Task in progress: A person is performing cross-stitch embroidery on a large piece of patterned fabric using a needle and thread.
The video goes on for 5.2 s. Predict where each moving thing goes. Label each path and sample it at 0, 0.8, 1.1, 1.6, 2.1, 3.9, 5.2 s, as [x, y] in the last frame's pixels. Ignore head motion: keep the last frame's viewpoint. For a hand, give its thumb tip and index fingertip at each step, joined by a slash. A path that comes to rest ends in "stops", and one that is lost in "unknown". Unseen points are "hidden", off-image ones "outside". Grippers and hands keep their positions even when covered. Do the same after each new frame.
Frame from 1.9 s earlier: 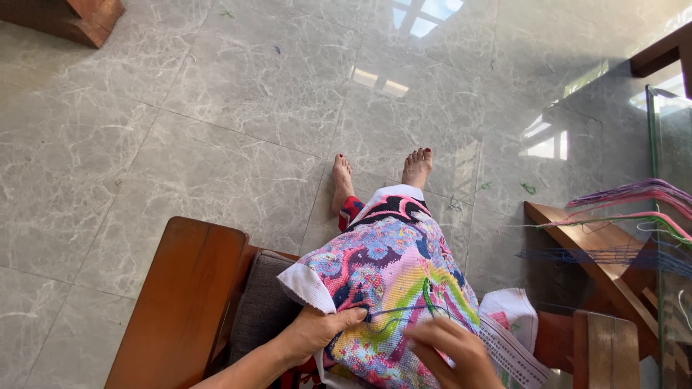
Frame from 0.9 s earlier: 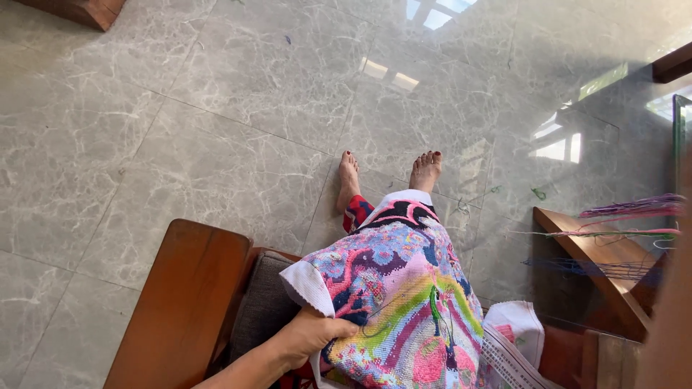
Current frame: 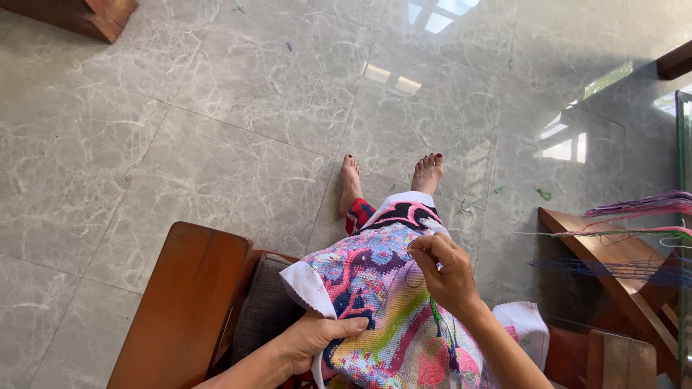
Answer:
needle with dark blue thread: [409, 259] [379, 318] [378, 320] [377, 320] [378, 328] hidden [376, 330]
left hand: [367, 324]/[371, 307] [365, 326]/[369, 308] [366, 326]/[368, 299] [366, 326]/[371, 304] [370, 327]/[375, 304] [367, 331]/[364, 293] [368, 335]/[371, 300]
right hand: [412, 252]/[413, 253] [385, 332]/[380, 327] [384, 331]/[378, 325] [385, 328]/[377, 325] [380, 331]/[385, 329] unknown

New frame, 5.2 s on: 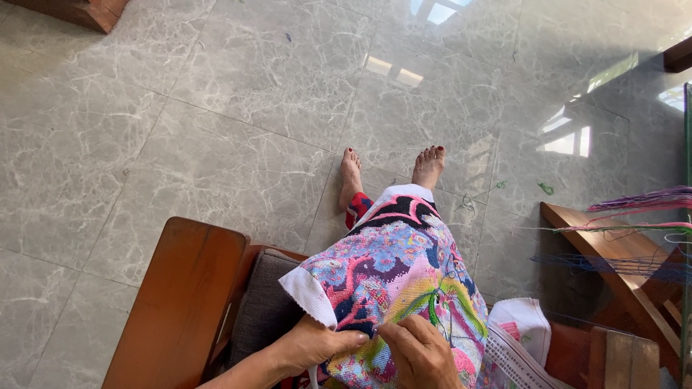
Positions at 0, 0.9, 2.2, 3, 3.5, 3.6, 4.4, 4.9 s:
needle with dark blue thread: [377, 328] [378, 329] [378, 330] [369, 335] [532, 212] [473, 195] [424, 238] [380, 321]
left hand: [369, 334]/[372, 298] [368, 337]/[374, 302] [374, 328]/[379, 296] [371, 349]/[375, 324] [372, 347]/[383, 313] [372, 346]/[383, 310] [368, 341]/[377, 315] [369, 326]/[372, 303]
right hand: [388, 334]/[380, 329] [387, 336]/[383, 331] [391, 333]/[382, 328] [390, 305]/[388, 312] [612, 128]/[617, 114] [491, 218]/[492, 214] [431, 237]/[442, 233] [390, 333]/[385, 327]

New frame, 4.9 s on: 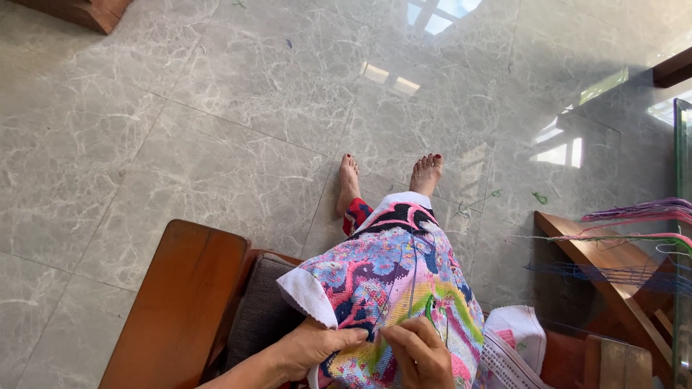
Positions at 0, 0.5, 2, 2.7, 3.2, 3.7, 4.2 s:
needle with dark blue thread: [379, 326] [377, 329] [380, 333] hidden hidden [481, 372] [383, 343]
left hand: [368, 331]/[371, 308] [368, 331]/[370, 306] [373, 331]/[377, 302] [369, 352]/[376, 317] [366, 330]/[370, 307] [366, 353]/[373, 320] [370, 352]/[375, 319]

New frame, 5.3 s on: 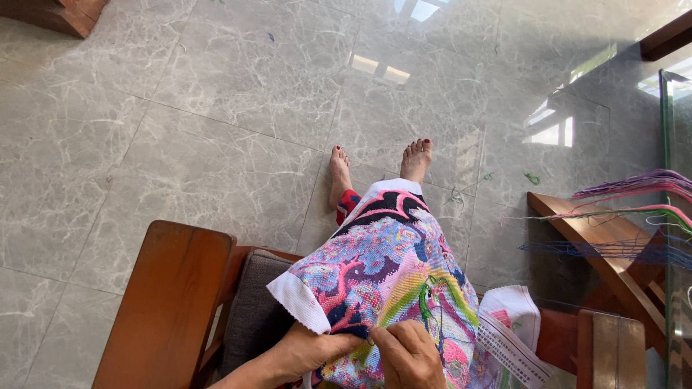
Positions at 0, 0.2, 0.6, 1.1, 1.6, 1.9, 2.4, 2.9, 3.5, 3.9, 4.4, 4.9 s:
needle with dark blue thread: [369, 333] [373, 333] [385, 338] [401, 348] [399, 348] [398, 349] [395, 348] [394, 350] [374, 324] [371, 313] [419, 235] [382, 298]
left hand: [366, 339]/[364, 298] [370, 336]/[371, 304] [377, 329]/[380, 314] [394, 342]/[404, 344] [394, 346]/[405, 347] [393, 346]/[402, 349] [392, 348]/[399, 348] [391, 349]/[399, 347] [365, 328]/[375, 312] [359, 339]/[366, 320] [352, 335]/[357, 323] [348, 332]/[361, 319]
right hand: [380, 338]/[373, 330] [379, 337]/[376, 332] [384, 341]/[387, 339] [403, 359]/[402, 348] [402, 360]/[401, 346] [400, 359]/[399, 347] [395, 357]/[397, 350] [397, 359]/[400, 350] [377, 337]/[382, 315] [372, 318]/[374, 292] [449, 194]/[445, 204] [396, 293]/[383, 277]

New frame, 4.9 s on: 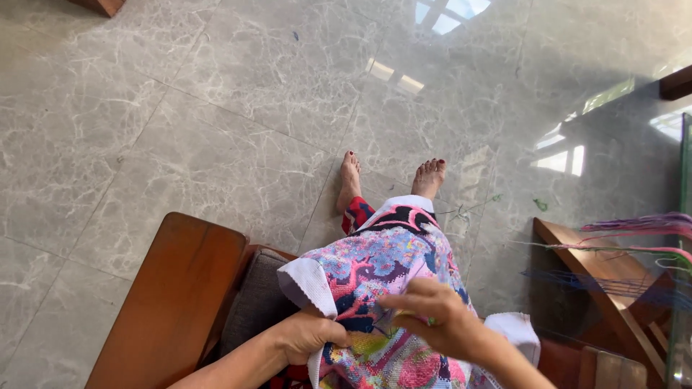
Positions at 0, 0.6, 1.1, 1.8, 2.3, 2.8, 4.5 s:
needle with dark blue thread: [387, 313] [455, 220] [404, 312] [380, 327] [376, 329] [382, 333] hidden
left hand: [347, 343]/[360, 331] [347, 345]/[344, 330] [370, 334]/[374, 310] [369, 330]/[376, 306] [370, 333]/[377, 322] [374, 335]/[380, 314] [369, 340]/[373, 317]
right hand: [402, 310]/[390, 292] [466, 215]/[465, 217] [405, 325]/[401, 326] [387, 336]/[384, 331] [387, 335]/[380, 331] [393, 336]/[391, 332] unknown

